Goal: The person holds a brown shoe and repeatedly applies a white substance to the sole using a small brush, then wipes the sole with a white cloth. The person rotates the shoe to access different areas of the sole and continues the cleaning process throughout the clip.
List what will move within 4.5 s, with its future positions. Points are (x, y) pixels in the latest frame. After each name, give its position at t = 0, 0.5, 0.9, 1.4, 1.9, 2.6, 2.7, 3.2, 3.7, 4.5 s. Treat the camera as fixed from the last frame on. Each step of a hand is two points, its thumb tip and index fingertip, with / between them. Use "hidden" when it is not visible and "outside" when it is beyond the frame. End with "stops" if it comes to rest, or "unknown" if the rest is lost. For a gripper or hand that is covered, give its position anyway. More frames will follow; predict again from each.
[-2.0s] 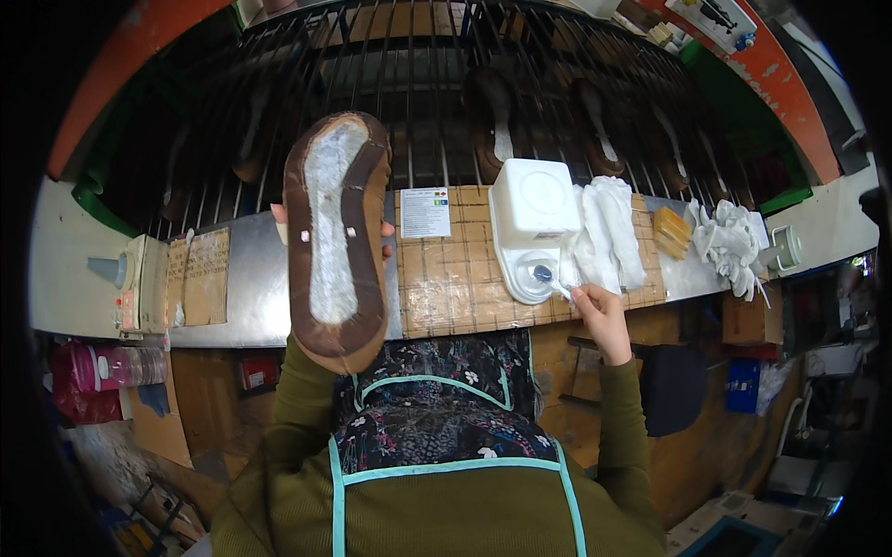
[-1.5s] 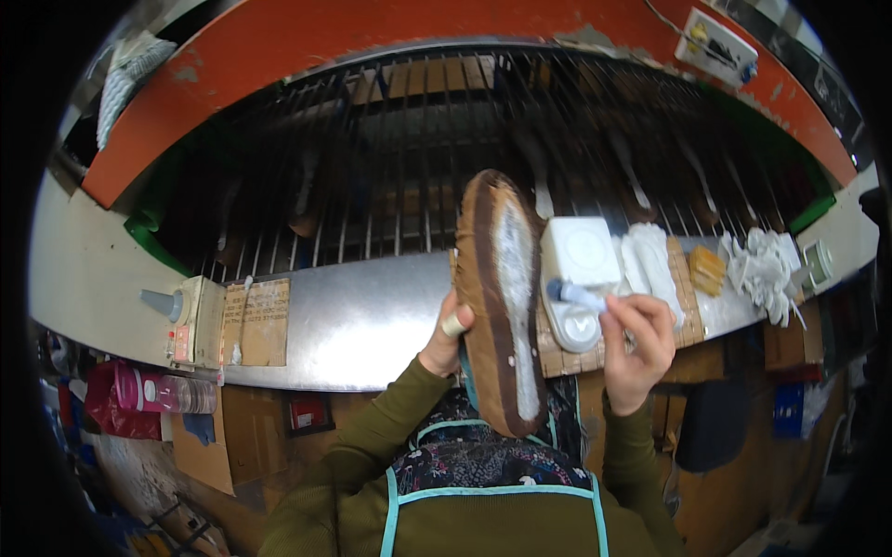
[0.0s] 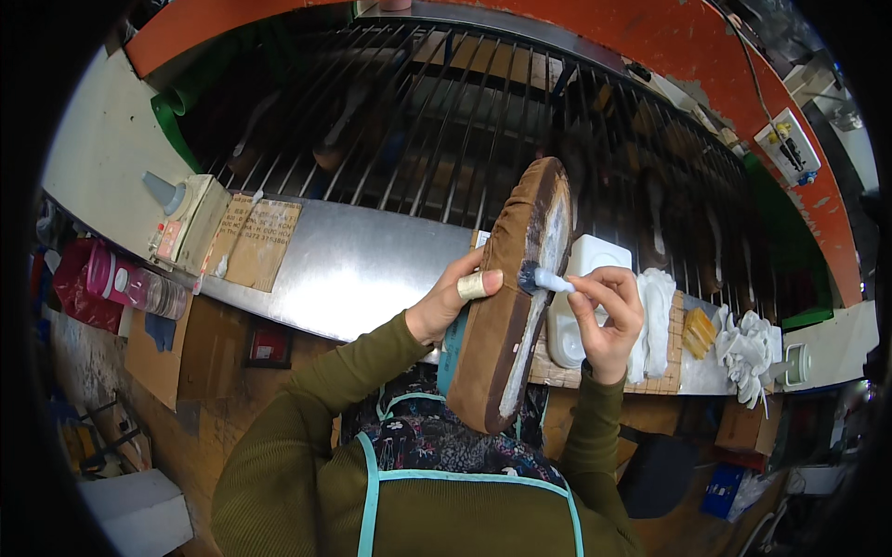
brown shoe on a last: (513, 295) (500, 307) (486, 310) (482, 309) (477, 297) (491, 295) (495, 299) (493, 320) (467, 375) (476, 400)
small white brush: (557, 284) (545, 307) (525, 329) (529, 295) (526, 339) (545, 362) (549, 360) (549, 355) (492, 361) (471, 345)
left hand: (498, 275)/(520, 255) (480, 268)/(512, 268) (467, 273)/(491, 265) (473, 282)/(487, 258) (470, 255)/(487, 244) (493, 231)/(511, 245) (499, 231)/(517, 247) (503, 245)/(534, 275) (480, 400)/(516, 394) (491, 405)/(527, 412)
right hand: (568, 296)/(572, 279) (556, 323)/(555, 309) (533, 346)/(537, 332) (542, 311)/(546, 296) (534, 352)/(537, 337) (554, 371)/(558, 358) (559, 368)/(563, 355) (557, 357)/(561, 342) (494, 352)/(487, 333) (486, 339)/(474, 324)

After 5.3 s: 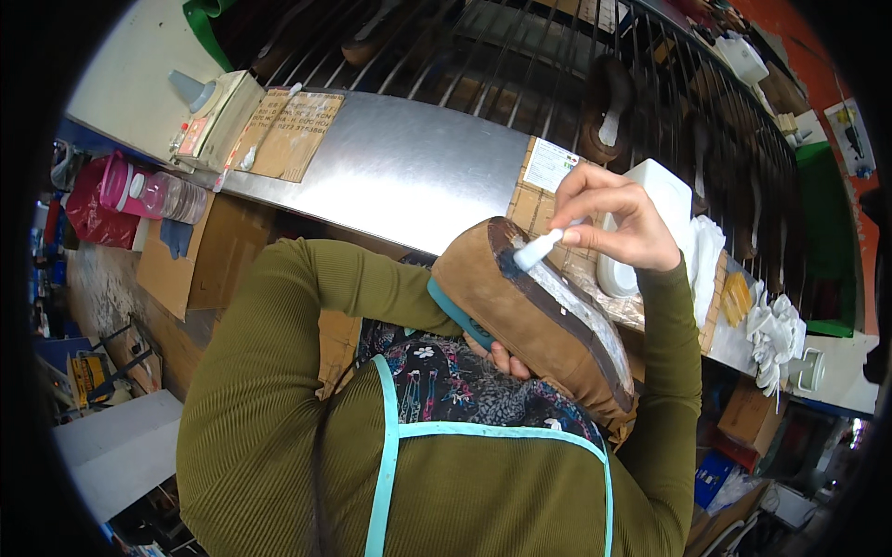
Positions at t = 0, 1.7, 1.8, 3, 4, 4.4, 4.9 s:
brown shoe on a last: (537, 317) (568, 183) (570, 183) (552, 171) (523, 156) (530, 158) (531, 158)
small white brush: (539, 249) (632, 83) (635, 82) (637, 105) (670, 298) (669, 321) (669, 321)
left hand: (557, 301)/(582, 334) (533, 114)/(583, 145) (535, 114)/(584, 145) (531, 116)/(573, 133) (542, 175)/(548, 167) (537, 154)/(550, 156) (526, 130)/(550, 138)
right hand: (561, 248)/(551, 227) (656, 152)/(665, 144) (660, 146)/(670, 139) (638, 147)/(648, 141) (668, 297)/(672, 298) (688, 268)/(698, 265) (690, 253)/(695, 251)

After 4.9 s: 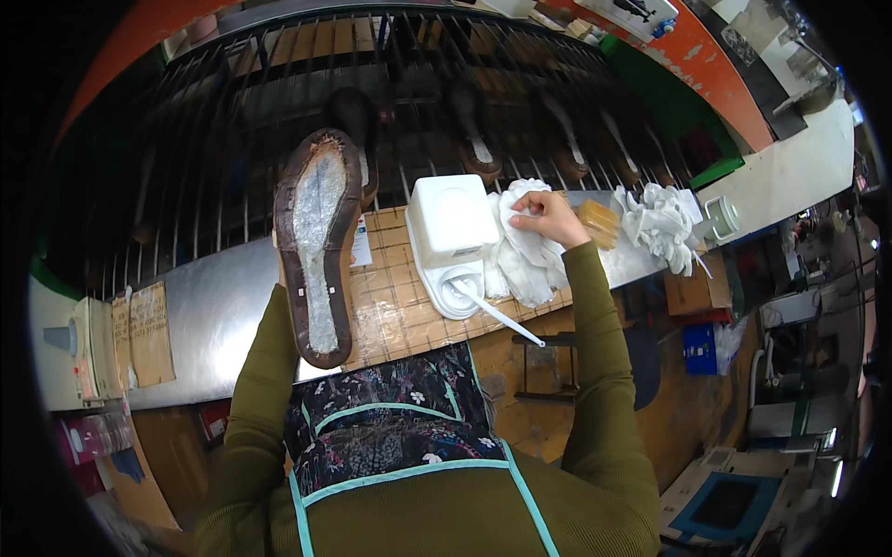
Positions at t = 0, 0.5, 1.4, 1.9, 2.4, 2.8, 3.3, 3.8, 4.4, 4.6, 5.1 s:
brown shoe on a last: (318, 244) (316, 243) (334, 243) (341, 248) stops
white sole-shaped cloth piece: (530, 240) (611, 240) (331, 269) (331, 221) (338, 205) (327, 209) (325, 210) (327, 214) (331, 216) (332, 222) (342, 217)
left hand: (296, 226)/(327, 211) (277, 220)/(319, 203) (274, 206)/(345, 184) (283, 207)/(336, 185) (282, 207)/(339, 185) (291, 207)/(347, 190) (290, 207)/(347, 191) (290, 207)/(352, 192) (290, 207)/(352, 194) (290, 207)/(349, 196) (281, 212)/(338, 196)
right hand: (516, 220)/(521, 214) (649, 219)/(653, 223) (334, 210)/(341, 209) (330, 165)/(345, 151) (342, 159)/(363, 126) (350, 219)/(330, 195) (349, 269)/(329, 245) (352, 290)/(335, 279) (344, 291)/(337, 289) (341, 310)/(331, 304) (438, 333)/(428, 309)

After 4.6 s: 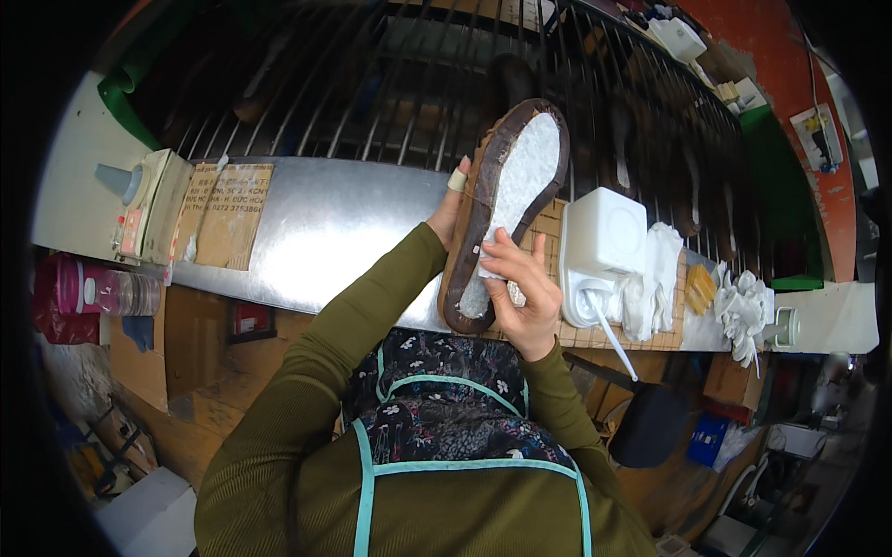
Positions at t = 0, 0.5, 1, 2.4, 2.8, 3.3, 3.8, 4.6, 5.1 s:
brown shoe on a last: (502, 213) (497, 213) (496, 209) (485, 208) (495, 221) (532, 262) (487, 247) (467, 234) (365, 110)
small white brush: (612, 337) (612, 337) (612, 337) (610, 312) (612, 325) (647, 279) (524, 362) (563, 233) (565, 248)
white sole-shaped cloth piece: (519, 188) (507, 184) (512, 190) (489, 185) (504, 190) (547, 244) (503, 213) (478, 203) (365, 77)
left hand: (462, 151)/(517, 166) (451, 150)/(505, 161) (456, 150)/(514, 165) (436, 152)/(501, 165) (439, 171)/(503, 183) (484, 210)/(536, 209) (428, 189)/(505, 194) (406, 185)/(468, 180) (336, 105)/(366, 101)
right hand: (489, 275)/(485, 266) (557, 332)/(561, 307) (491, 280)/(497, 273) (613, 324)/(619, 320) (615, 337)/(606, 342) (638, 301)/(651, 290) (544, 351)/(552, 342) (559, 251)/(573, 237) (563, 267)/(539, 276)

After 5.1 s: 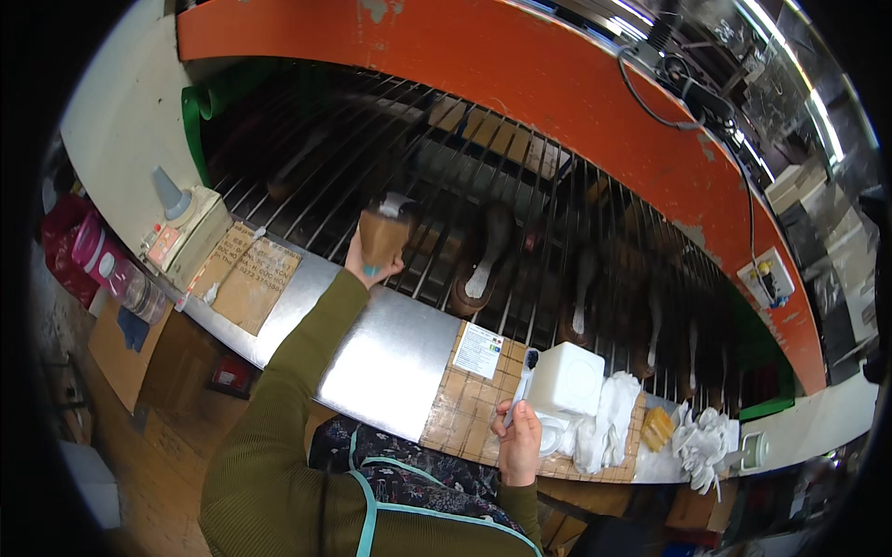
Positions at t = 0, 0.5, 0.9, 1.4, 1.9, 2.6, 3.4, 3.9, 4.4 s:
brown shoe on a last: (386, 234) (377, 196) stops
brown shoe on a last: (484, 259) (484, 259) (488, 247) (474, 407) (410, 356) (470, 400) (496, 412) (496, 424) (499, 419)
small white brush: (521, 387) (505, 303) (485, 242) (565, 382) (558, 447) (550, 457) (523, 396) (568, 345) (530, 398)
white sole-shaped cloth piece: (393, 205) (384, 180) (377, 180) stops
left hand: (364, 220)/(389, 226) (333, 214)/(352, 212) (391, 259)/(399, 260) (402, 402)/(457, 386) (422, 385)/(422, 332) (448, 381)/(425, 316) (456, 383)/(459, 359) (441, 384)/(457, 358) (465, 379)/(464, 364)
right hand: (520, 403)/(499, 408) (474, 324)/(489, 337) (461, 271)/(495, 261) (528, 424)/(553, 378) (565, 460)/(568, 460) (555, 469)/(550, 469) (526, 421)/(535, 411) (570, 370)/(583, 359) (539, 416)/(550, 404)

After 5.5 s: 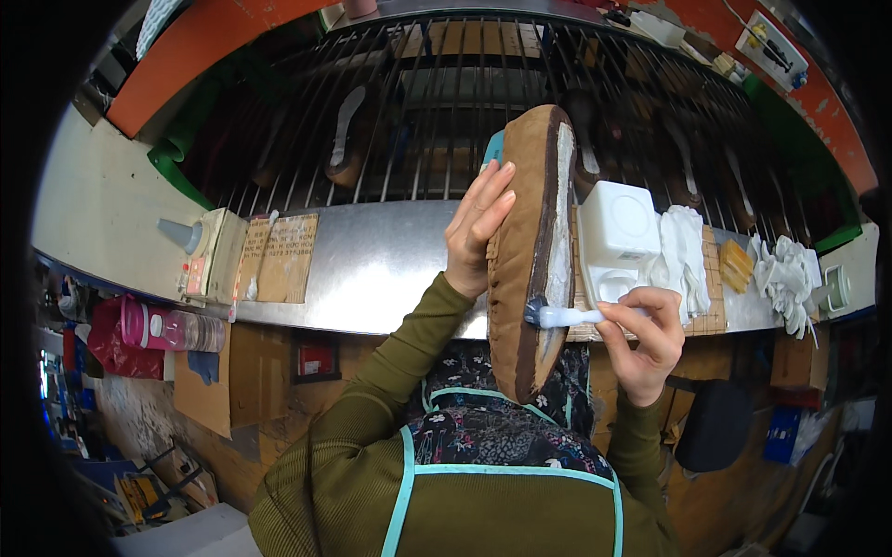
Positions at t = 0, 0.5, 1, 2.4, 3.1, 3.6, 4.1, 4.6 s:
brown shoe on a last: (531, 251) (538, 243) (520, 235) (521, 222) (565, 223) (585, 230) (577, 278) (500, 269)
small white brush: (569, 316) (600, 253) (586, 328) (593, 275) (634, 246) (645, 217) (610, 233) (637, 303)
left hand: (533, 229)/(513, 196) (526, 216)/(513, 187) (515, 218)/(499, 180) (498, 203)/(500, 158) (552, 240)/(536, 170) (562, 304)/(571, 212) (559, 378)/(593, 311) (401, 278)/(479, 235)
right hand: (594, 323)/(603, 303) (608, 277)/(609, 264) (596, 347)/(601, 334) (607, 294)/(612, 279) (637, 272)/(649, 254) (644, 235)/(658, 217) (616, 243)/(624, 226) (649, 318)/(653, 315)

